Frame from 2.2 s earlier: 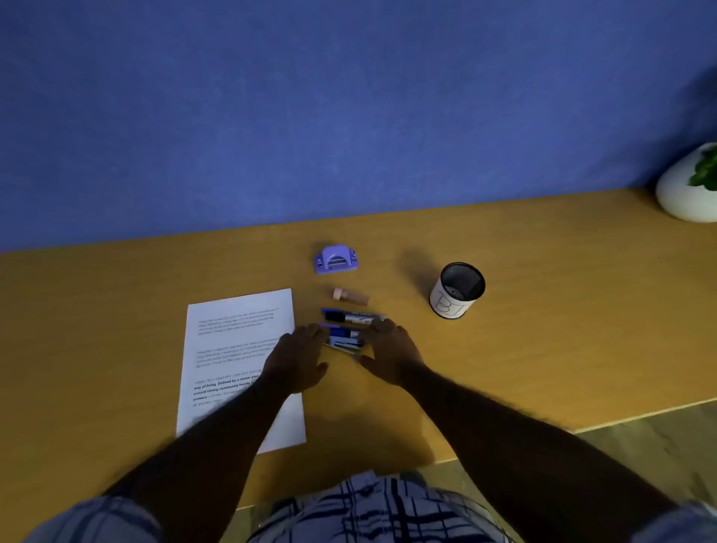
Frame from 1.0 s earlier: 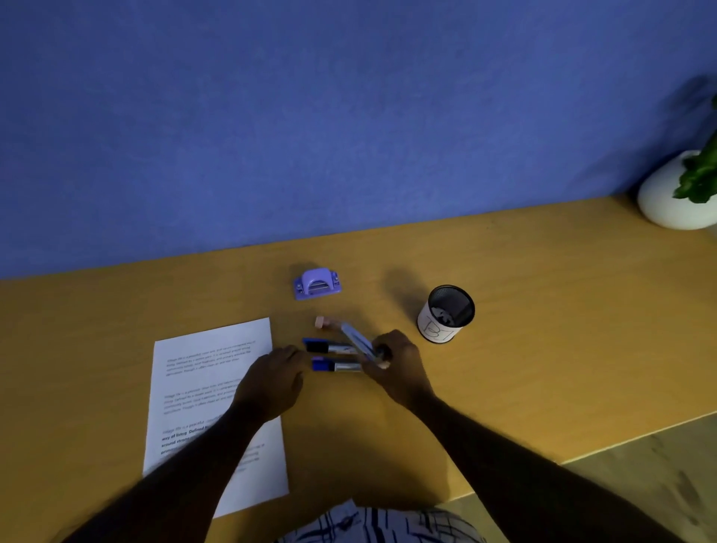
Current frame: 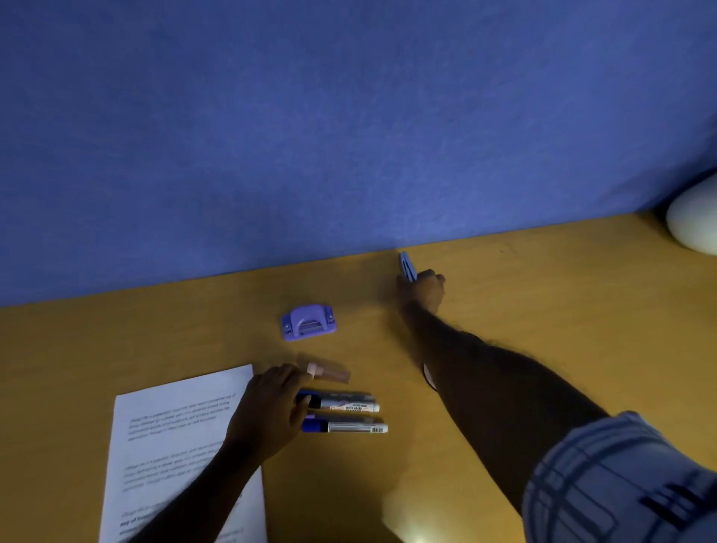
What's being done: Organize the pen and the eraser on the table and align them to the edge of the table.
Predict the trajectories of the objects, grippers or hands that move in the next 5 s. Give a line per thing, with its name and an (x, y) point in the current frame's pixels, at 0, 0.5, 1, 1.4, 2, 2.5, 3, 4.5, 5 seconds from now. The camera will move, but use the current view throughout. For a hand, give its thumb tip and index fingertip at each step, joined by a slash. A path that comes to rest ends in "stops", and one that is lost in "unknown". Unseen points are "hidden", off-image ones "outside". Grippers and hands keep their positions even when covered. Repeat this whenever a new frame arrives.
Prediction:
black-capped marker: (343, 404) (343, 404) (343, 404) (320, 404) (305, 408) (270, 423) (296, 420) (388, 282) (386, 277)
blue-capped marker: (345, 427) (345, 427) (345, 427) (345, 427) (345, 427) (335, 443) (337, 397) (390, 273) (393, 271)
left hand: (307, 399)/(308, 380) (302, 398)/(301, 384) (284, 414)/(284, 406) (281, 426)/(278, 405) (300, 395)/(307, 402) (263, 409)/(271, 397) (288, 403)/(294, 402) (356, 349)/(358, 337) (352, 351)/(353, 337)
right hand: (403, 275)/(420, 280) (397, 285)/(431, 284) (341, 404)/(342, 403) (339, 412)/(339, 401) (323, 420)/(322, 413) (346, 451)/(344, 435) (342, 424)/(348, 416) (394, 280)/(403, 267) (390, 274)/(402, 269)

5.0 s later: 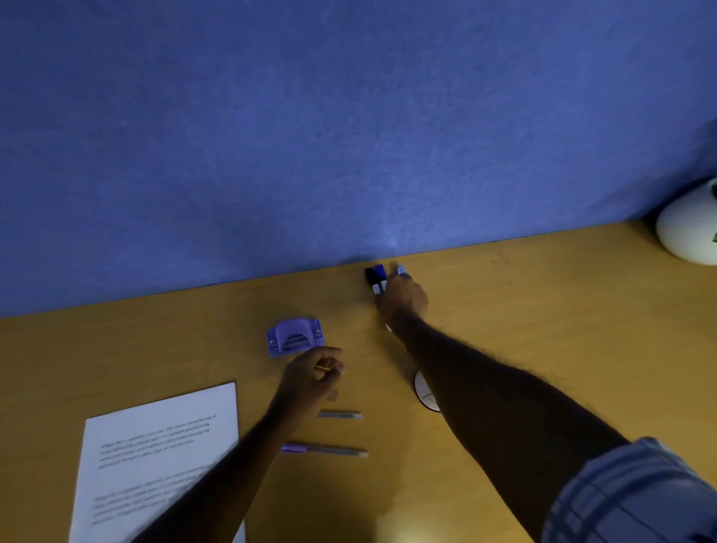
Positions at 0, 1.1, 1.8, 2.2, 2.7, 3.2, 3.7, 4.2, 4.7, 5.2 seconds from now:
blue ballpoint pen: (333, 414) (333, 414) (311, 418) (321, 429) (320, 425) (327, 403) (373, 298) (354, 293) (354, 290) (362, 306)
purple ballpoint pen: (324, 450) (324, 450) (324, 450) (322, 455) (316, 457) (319, 399) (376, 296) (362, 288) (361, 289) (368, 307)
left hand: (341, 369)/(342, 354) (277, 435)/(273, 409) (281, 456)/(278, 433) (292, 462)/(295, 434) (295, 449)/(302, 436) (305, 404)/(309, 387) (304, 402)/(307, 372) (301, 394)/(302, 369) (295, 396)/(297, 372) (277, 409)/(278, 387)
right hand: (381, 286)/(393, 280) (350, 379)/(347, 359) (333, 415)/(336, 403) (344, 437)/(343, 426) (334, 439)/(335, 427) (341, 415)/(341, 421) (380, 318)/(381, 313) (377, 302)/(378, 295) (364, 303)/(373, 300) (334, 341)/(339, 342)

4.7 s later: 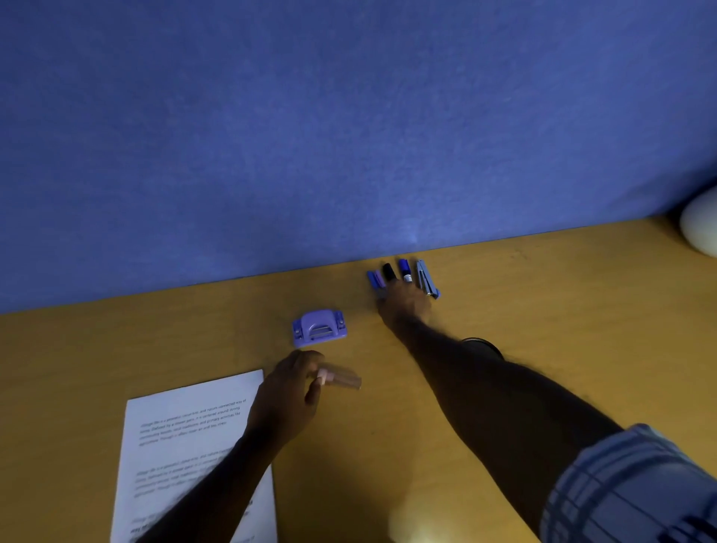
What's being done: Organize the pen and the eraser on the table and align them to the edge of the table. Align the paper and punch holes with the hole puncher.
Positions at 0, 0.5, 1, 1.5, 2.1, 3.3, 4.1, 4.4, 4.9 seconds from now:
blue ballpoint pen: (375, 283) (382, 298) stops
purple ballpoint pen: (382, 282) (387, 298) stops
small pinkish eraser tube: (339, 378) (339, 378) (325, 392) (348, 364) (442, 279) (439, 270) (440, 276) stops
left hand: (321, 382)/(322, 359) (303, 394)/(303, 374) (312, 423)/(299, 380) (331, 416)/(312, 376) (374, 376)/(356, 344) (379, 379)/(363, 349) (349, 402)/(331, 366) (326, 442)/(307, 401) (284, 509)/(263, 463)
right hand: (385, 295)/(393, 293) (357, 331)/(362, 332) (329, 397)/(338, 384) (350, 371)/(361, 359) (441, 279)/(456, 286) (435, 268)/(454, 282) (427, 301)/(439, 281) (385, 361)/(394, 330) (348, 472)/(353, 417)

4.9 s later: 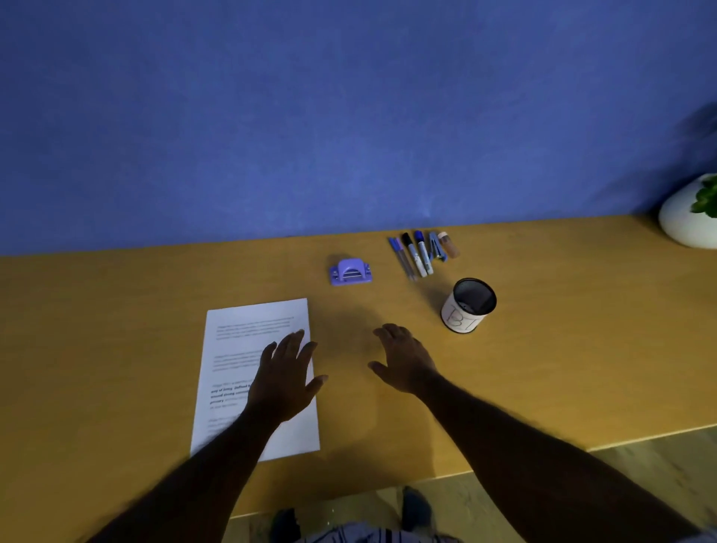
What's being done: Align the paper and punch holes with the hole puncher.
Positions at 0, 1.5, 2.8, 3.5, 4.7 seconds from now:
stack of printed paper: (257, 380) (265, 381) (330, 328) (340, 356) (349, 330)
left hand: (325, 375)/(308, 353) (246, 396)/(219, 368) (299, 365)/(289, 354) (283, 356)/(289, 343) (290, 313)/(288, 311)
right hand: (371, 363)/(375, 328) (291, 370)/(305, 365) (351, 351)/(352, 344) (399, 330)/(396, 335) (407, 302)/(416, 295)

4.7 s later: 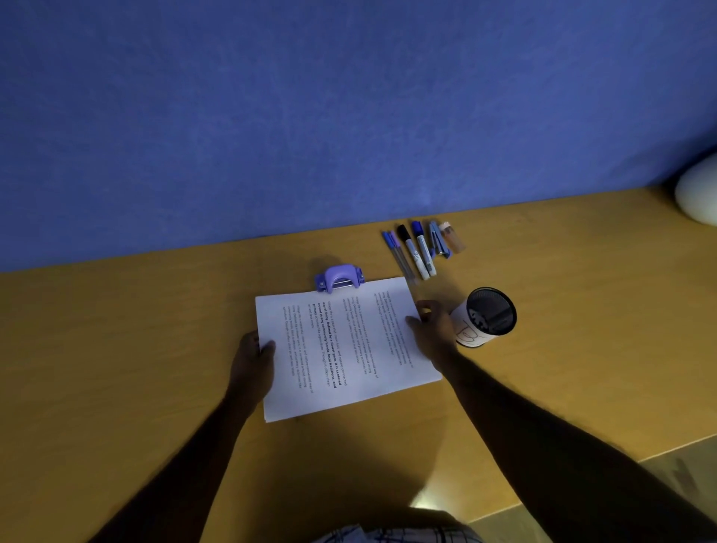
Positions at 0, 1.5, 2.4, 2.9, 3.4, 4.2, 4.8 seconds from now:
right hand: (410, 315)/(419, 304) (350, 268)/(349, 270) (337, 268)/(362, 266) (339, 267)/(359, 256) (338, 268)/(362, 267) (366, 283)/(366, 277) (358, 294)/(363, 274)

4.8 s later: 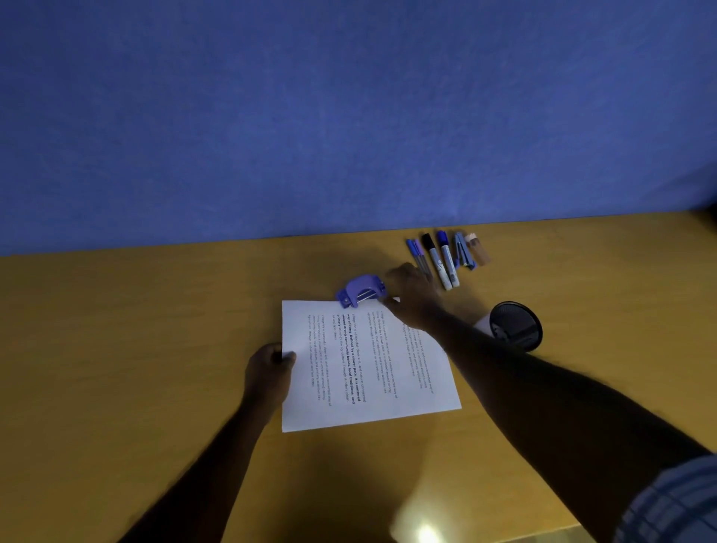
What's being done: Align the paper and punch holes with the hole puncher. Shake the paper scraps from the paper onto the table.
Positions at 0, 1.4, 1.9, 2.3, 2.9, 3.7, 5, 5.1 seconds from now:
stack of printed paper: (366, 360) (356, 375) (359, 381) (372, 401) (393, 351) (405, 368) (384, 366) (373, 356)
left hand: (293, 351)/(293, 352) (283, 371)/(286, 368) (287, 387)/(288, 382) (291, 423)/(295, 408) (337, 352)/(337, 335) (363, 378)/(354, 349) (349, 371)/(341, 352) (335, 364)/(329, 345)
right hand: (379, 299)/(385, 280) (399, 331)/(396, 340) (366, 448)/(356, 471) (400, 434)/(403, 418) (435, 377)/(449, 339) (442, 376)/(456, 345) (440, 381)/(447, 357) (437, 373)/(436, 363)

